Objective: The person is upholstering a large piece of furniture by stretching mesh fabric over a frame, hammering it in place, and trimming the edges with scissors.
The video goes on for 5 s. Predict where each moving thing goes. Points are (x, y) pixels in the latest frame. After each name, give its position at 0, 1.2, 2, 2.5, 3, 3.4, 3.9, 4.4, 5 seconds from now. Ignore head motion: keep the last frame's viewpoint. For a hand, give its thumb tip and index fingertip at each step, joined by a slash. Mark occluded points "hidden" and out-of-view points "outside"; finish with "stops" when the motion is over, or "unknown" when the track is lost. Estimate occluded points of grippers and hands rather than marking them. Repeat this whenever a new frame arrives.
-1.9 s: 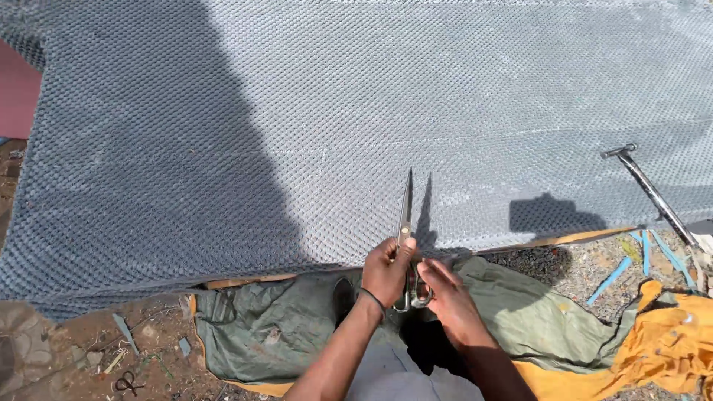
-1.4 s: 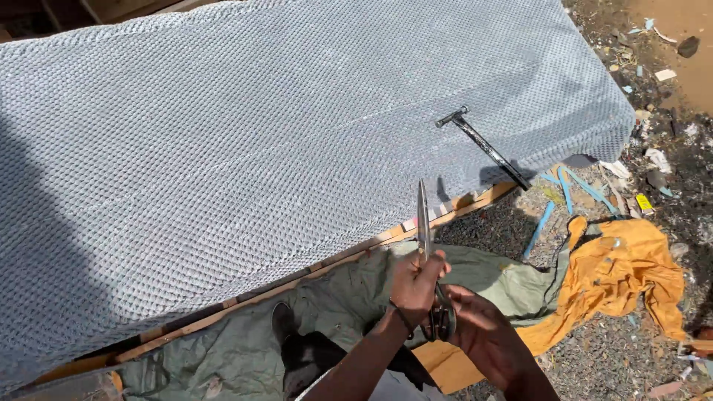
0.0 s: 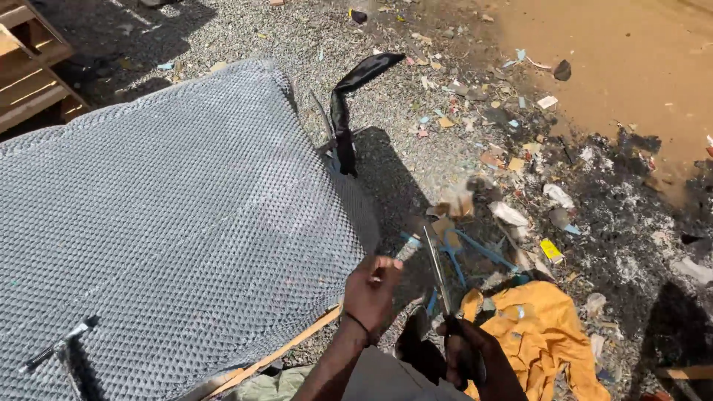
black-handled tailor scissors: (448, 303) (356, 71) (262, 18) (258, 17) (272, 22) (314, 56) (309, 59) stops
large grey textured upholstery fabric: (167, 234) (187, 188) (211, 190) (222, 126) (213, 157) (203, 178) (209, 172) (221, 175) (227, 162)
left hand: (396, 262)/(395, 265) (299, 116)/(302, 123) (281, 108)/(281, 122) (293, 80)/(294, 97) (284, 100)/(264, 85) (270, 104)/(265, 94) (292, 93)/(282, 86) stops
right hand: (462, 316)/(437, 328) (373, 77)/(366, 86) (277, 1)/(276, 25) outside/(274, 18) (281, 6)/(289, 33) (329, 44)/(334, 61) (314, 50)/(326, 70) (315, 61)/(326, 69) (311, 66)/(323, 65)

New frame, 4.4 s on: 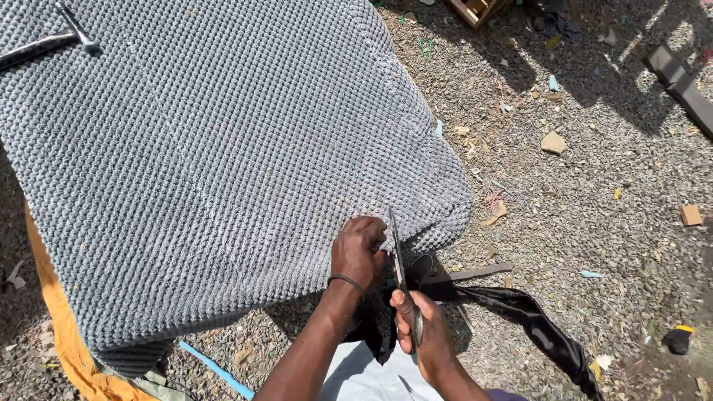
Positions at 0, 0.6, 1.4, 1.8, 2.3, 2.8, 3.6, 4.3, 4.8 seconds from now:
black-handled tailor scissors: (403, 281) (399, 276) (423, 286) (443, 276) (459, 240) (422, 199) (389, 224) (388, 229) (364, 247)
large grey textured upholstery fabric: (217, 156) (216, 164) (227, 146) (222, 158) (241, 162) (276, 142) (270, 161) (277, 145) (271, 156)
left hand: (376, 252)/(384, 231) (364, 250)/(373, 229) (381, 226)/(380, 216) (381, 233)/(376, 231) (380, 236)/(378, 230) (382, 239)/(379, 233) (384, 262)/(382, 256) (305, 259)/(324, 262) (311, 264)/(339, 266)
right hand: (396, 292)/(393, 308) (388, 285)/(396, 304) (418, 310)/(420, 323) (444, 301)/(437, 293) (477, 262)/(467, 244) (442, 207)/(442, 210) (411, 239)/(418, 229) (410, 241)/(413, 231) (382, 264)/(389, 248)

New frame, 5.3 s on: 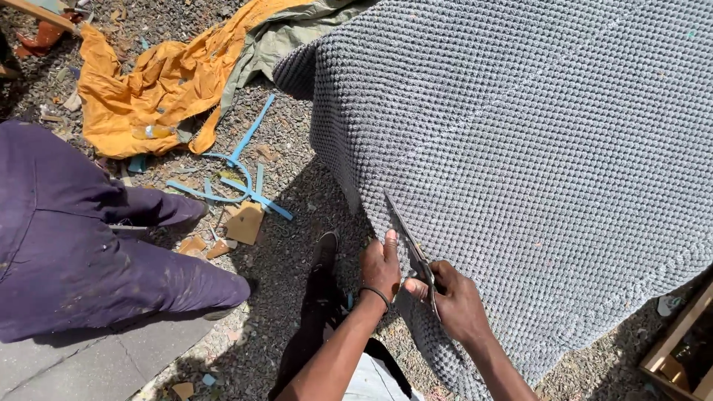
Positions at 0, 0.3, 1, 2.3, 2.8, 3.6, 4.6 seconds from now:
black-handled tailor scissors: (419, 254) (407, 236) (393, 209) (339, 102) (328, 83) (322, 96) (307, 74)
large grey textured upholstery fabric: (518, 162) (512, 162) (496, 131) (462, 81) (464, 69) (450, 46) (425, 11)
small grey fabric offcut: hidden hidden hidden (283, 115) (275, 114) (278, 37) (267, 48)
left hand: (392, 231)/(388, 256) (384, 234)/(377, 263) (334, 148)/(343, 158) (308, 157)/(318, 188) (304, 178)/(305, 204) (293, 43)/(296, 61) (267, 56)/(285, 82)
right hand: (412, 281)/(418, 276) (400, 257)/(402, 255) (375, 229)/(387, 236) (310, 106)/(335, 130) (324, 100)/(320, 111) (303, 97)/(321, 119) (285, 60)/(295, 97)

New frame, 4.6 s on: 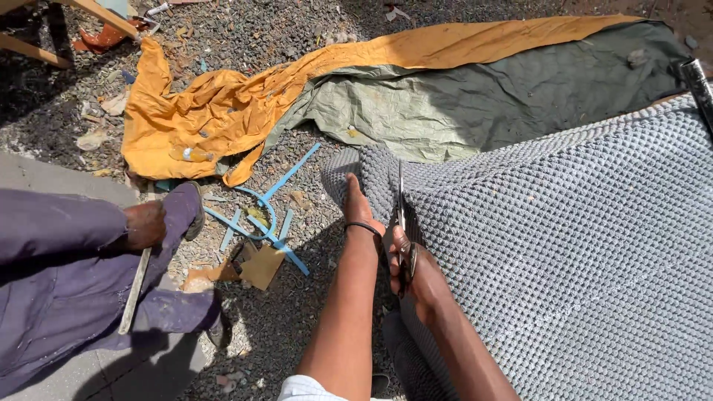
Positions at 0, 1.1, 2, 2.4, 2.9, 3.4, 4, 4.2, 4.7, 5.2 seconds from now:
black-handled tailor scissors: (402, 223) (441, 195) outside stops
large grey textured upholstery fabric: (574, 256) (652, 269) outside outside outside outside outside outside outside outside
small grey fabric offcut: (362, 178) (282, 223) outside stops
left hand: (356, 176)/(360, 190) (312, 211)/(318, 224) outside outside outside outside outside outside outside outside
right hand: (394, 226)/(389, 252) (421, 237)/(431, 223) outside outside outside outside outside outside outside outside

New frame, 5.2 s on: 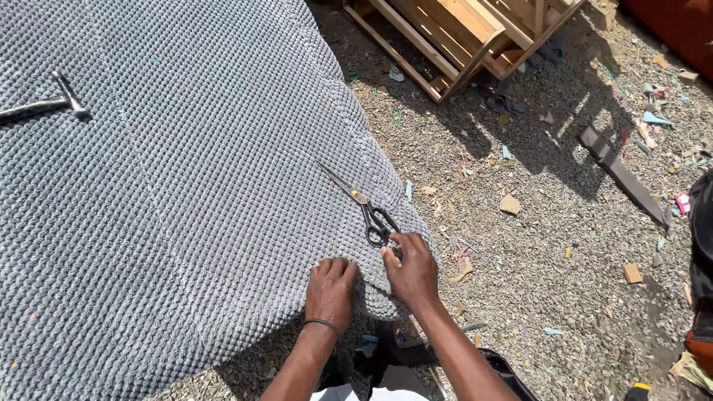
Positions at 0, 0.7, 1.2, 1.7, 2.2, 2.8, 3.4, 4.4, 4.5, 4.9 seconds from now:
black-handled tailor scissors: (359, 197) (375, 246) (392, 298) (387, 340) (382, 323) (378, 320) (406, 250) (359, 194) stops
large grey textured upholstery fabric: (189, 184) (201, 186) (205, 195) (189, 202) (194, 206) (194, 206) (198, 207) (215, 207) (215, 209) (204, 212)
left hand: (349, 283)/(354, 274) (340, 283)/(350, 271) (344, 277)/(354, 268) (353, 277)/(353, 276) (357, 280)/(355, 279) (357, 280)/(355, 281) (372, 283)/(361, 274) (373, 277)/(371, 278) (376, 275)/(372, 277) (382, 279)/(380, 277)
right hand: (383, 254)/(388, 240) (379, 282)/(383, 279) (389, 330)/(397, 336) (392, 358)/(390, 382) (386, 337)/(384, 364) (388, 323)/(383, 339) (401, 308)/(412, 292) (394, 287)/(388, 280) (395, 285)/(390, 280) (391, 293)/(388, 287)

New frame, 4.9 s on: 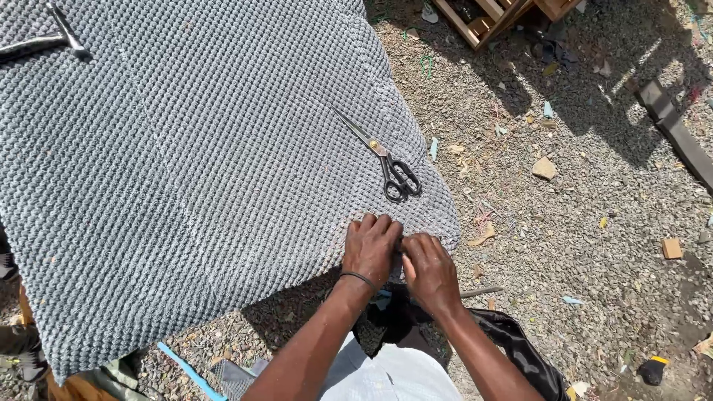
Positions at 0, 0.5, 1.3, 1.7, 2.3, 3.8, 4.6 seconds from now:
large grey textured upholstery fabric: (212, 162) (218, 162) (224, 168) (226, 165) (231, 168) (206, 145) (134, 81)
left hand: (398, 241)/(396, 239) (398, 243)/(399, 244) (401, 250)/(399, 249) (405, 256)/(403, 253) (406, 256)/(410, 258) (394, 267)/(393, 257) (149, 155)/(124, 138)
right hand: (407, 256)/(403, 249) (414, 248)/(413, 245) (411, 259)/(407, 259) (425, 269)/(418, 257) (440, 242)/(436, 236) (400, 237)/(393, 225) (116, 118)/(109, 91)

